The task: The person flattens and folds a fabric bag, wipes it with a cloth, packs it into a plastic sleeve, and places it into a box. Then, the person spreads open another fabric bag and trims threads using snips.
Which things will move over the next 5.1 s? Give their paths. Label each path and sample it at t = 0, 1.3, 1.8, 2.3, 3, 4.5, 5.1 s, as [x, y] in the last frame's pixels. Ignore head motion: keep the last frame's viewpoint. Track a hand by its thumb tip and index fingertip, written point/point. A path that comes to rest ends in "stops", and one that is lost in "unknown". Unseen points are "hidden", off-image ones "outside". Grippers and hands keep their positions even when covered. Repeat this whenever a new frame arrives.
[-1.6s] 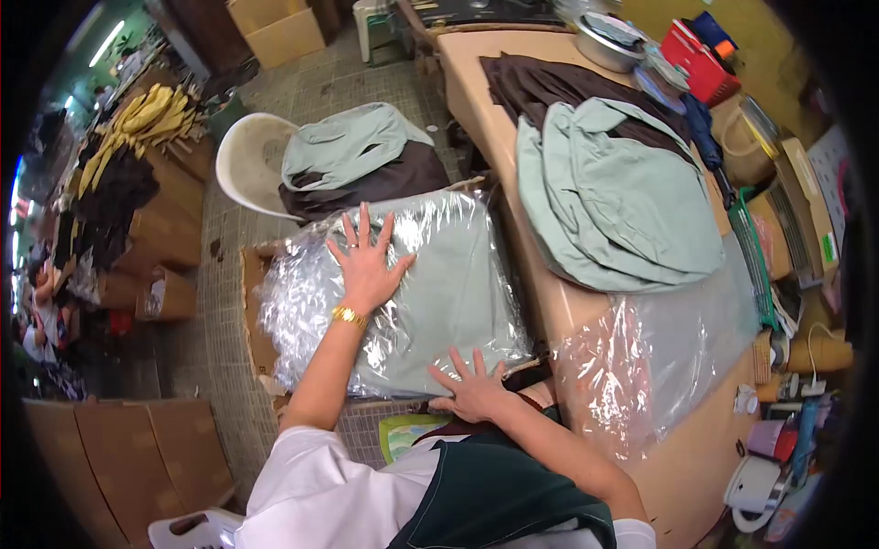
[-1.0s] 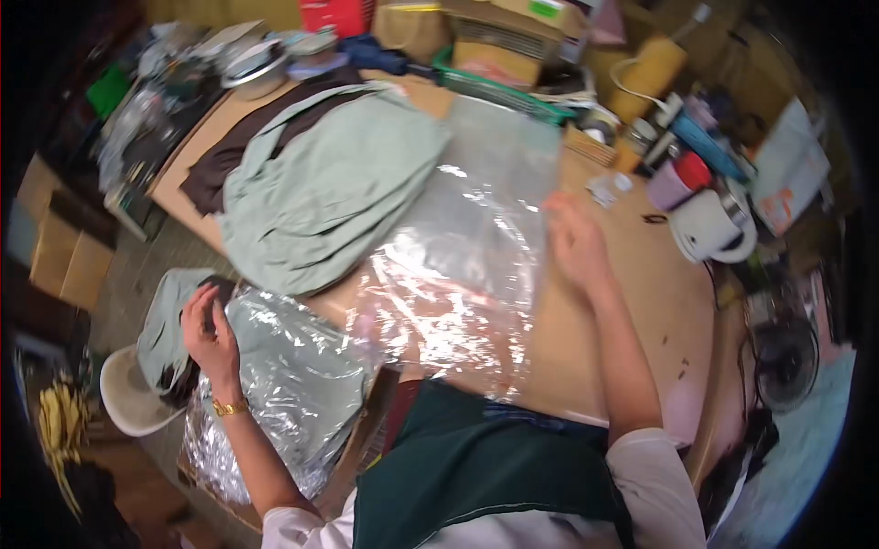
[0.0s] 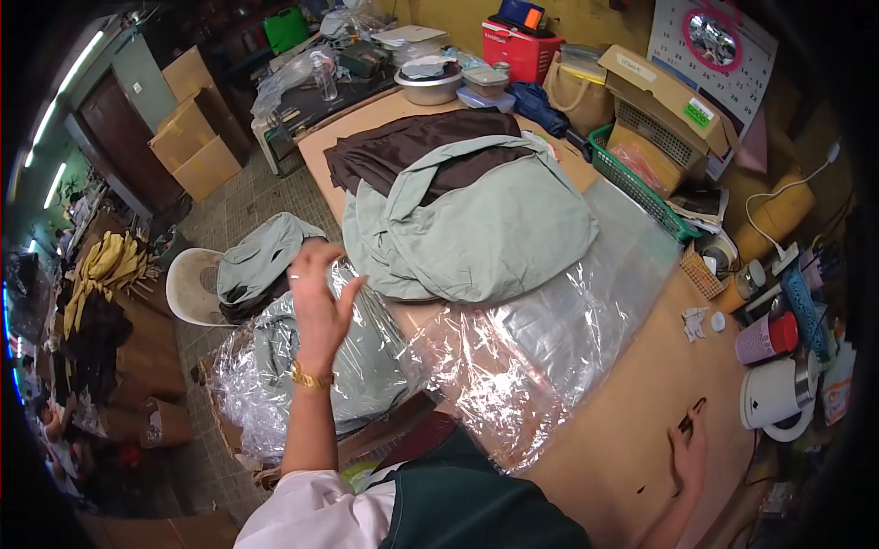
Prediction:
mint green fabric bag with brown lining: [467, 220] [500, 255] [543, 350] [542, 354] [540, 370] stops
black thread snips: [691, 417] [692, 439] [684, 417] [635, 386] [634, 386] [646, 395] [637, 394]
left hand: [351, 271]/[343, 248] [559, 333]/[552, 328] [380, 295]/[383, 315] [570, 411]/[585, 366] [513, 399]/[527, 386] [417, 323]/[422, 323] [377, 289]/[368, 299]
right hand: [686, 428]/[696, 408] [695, 432]/[688, 425] [656, 404]/[664, 418] [633, 379]/[631, 383] [626, 387]/[625, 385] [635, 385]/[634, 389] [629, 387]/[631, 393]

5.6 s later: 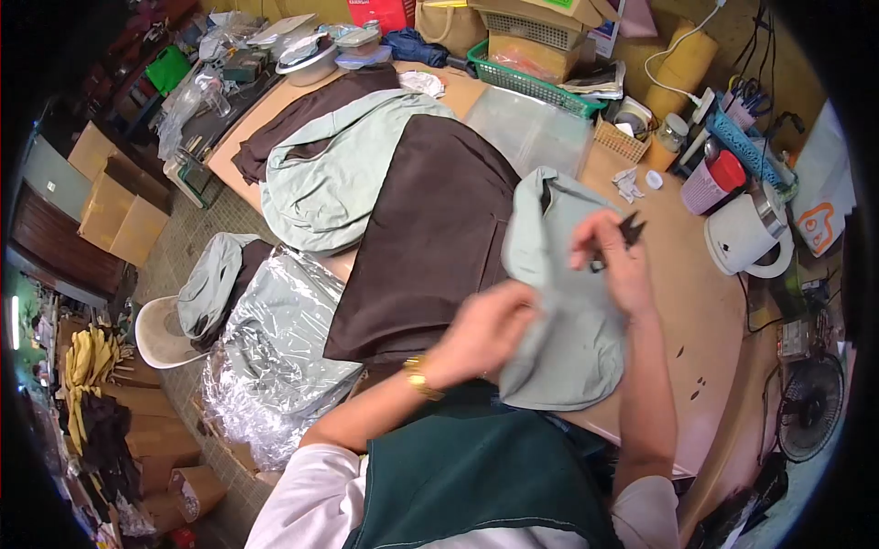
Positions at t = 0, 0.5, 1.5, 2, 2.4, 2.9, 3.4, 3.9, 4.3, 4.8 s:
mint green fabric bag with brown lining: [494, 268] [553, 300] [563, 316] [560, 315] [562, 316] [561, 318] [548, 310] [556, 317] stops
black thread snips: [628, 233] [600, 219] [583, 261] [577, 263] [583, 262] [592, 256] [586, 250] [579, 260] [576, 273] [577, 274]
left hand: [530, 315]/[531, 306] [523, 381]/[531, 321] [540, 254]/[535, 245] [543, 264]/[536, 246] [540, 265]/[534, 245] [537, 260]/[531, 246] [461, 188]/[450, 185] [541, 267]/[537, 257] [543, 259]/[535, 245] [541, 263]/[533, 248]
right hand: [601, 214]/[585, 243] [591, 235]/[596, 251] [569, 270]/[573, 254] [561, 258]/[562, 255] [568, 273]/[573, 255] [567, 258]/[580, 249] [572, 246]/[582, 239] [564, 268]/[571, 246] [568, 283]/[575, 268] [561, 284]/[575, 267]

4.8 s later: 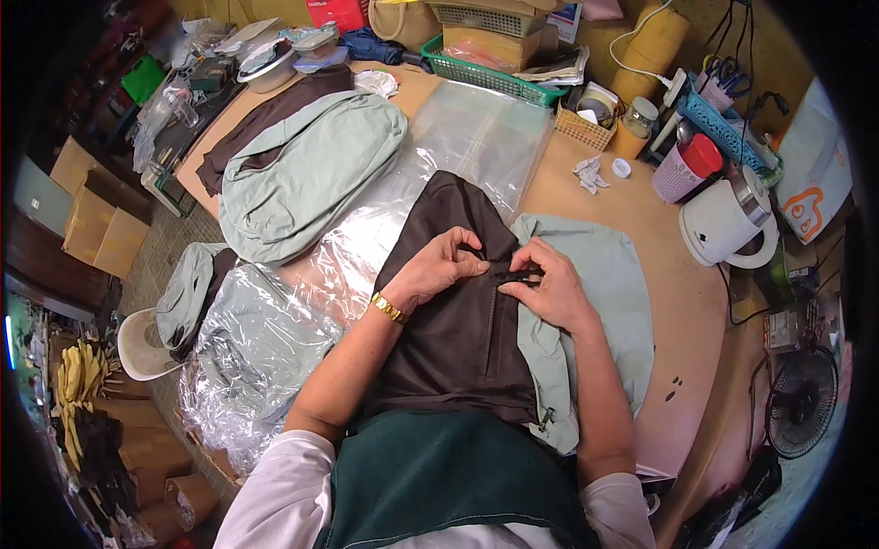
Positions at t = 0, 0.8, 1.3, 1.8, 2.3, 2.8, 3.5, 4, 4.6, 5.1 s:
mint green fabric bag with brown lining: [505, 327] [512, 316] [500, 334] [488, 349] [493, 354] [495, 358] [491, 366] [482, 377] [481, 378] [526, 306]
black thread snips: [523, 276] [553, 248] [531, 236] [523, 261] [542, 248] [540, 246] [527, 243] [471, 246] [475, 249] [573, 291]
left hand: [485, 265]/[478, 249] [422, 188]/[405, 179] [269, 195]/[284, 206] [438, 228]/[452, 225] [408, 215]/[441, 232] [368, 203]/[390, 190] [419, 219]/[438, 234] [434, 219]/[448, 237] [438, 230]/[454, 244] [213, 174]/[230, 171]
right hand: [506, 287]/[520, 268] [534, 253]/[542, 241] [496, 242]/[506, 250] [480, 261]/[493, 265] [500, 243]/[513, 241] [490, 247]/[517, 251] [479, 252]/[504, 239] [488, 255]/[493, 271] [492, 267]/[503, 283] [570, 300]/[567, 275]

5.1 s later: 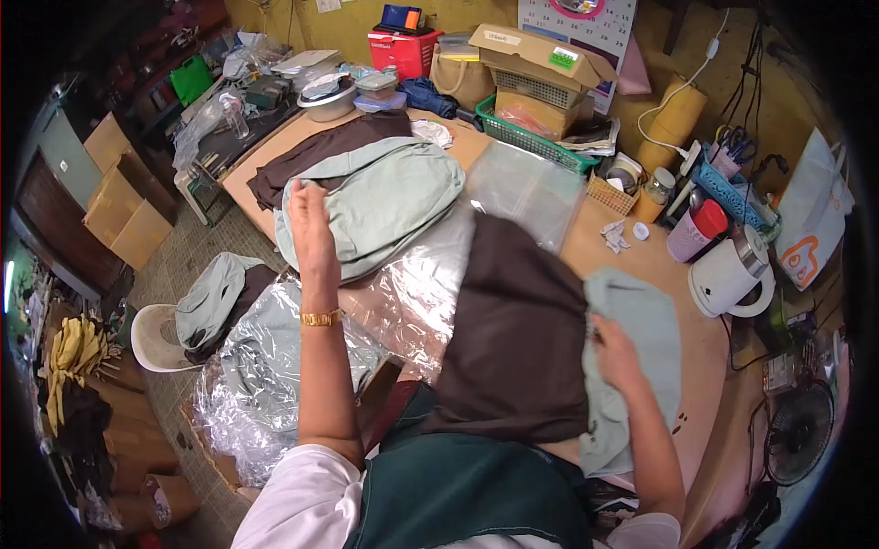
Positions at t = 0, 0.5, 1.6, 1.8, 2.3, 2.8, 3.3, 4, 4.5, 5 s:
mint green fabric bag with brown lining: [556, 346] [591, 330] [603, 336] [598, 329] [600, 331] [603, 328] [598, 318] [578, 328] [588, 315] [615, 324]
black thread snips: [597, 334] hidden hidden hidden hidden [560, 296] [516, 339] hidden hidden [585, 294]
left hand: [309, 185]/[321, 187] [539, 240]/[506, 216] [494, 355]/[474, 367] [443, 331]/[423, 345] [506, 327]/[493, 324] [470, 327]/[476, 338] [470, 327]/[475, 338] [342, 275]/[333, 260] [488, 361]/[480, 355] [513, 352]/[506, 315]
right hand: [595, 341]/[593, 320] [557, 268]/[566, 246] [534, 298]/[540, 297] [553, 282]/[558, 292] [550, 282]/[557, 293] [545, 297]/[555, 288] [513, 344]/[528, 331] [546, 319]/[573, 285] [507, 341]/[499, 331] [570, 281]/[571, 293]

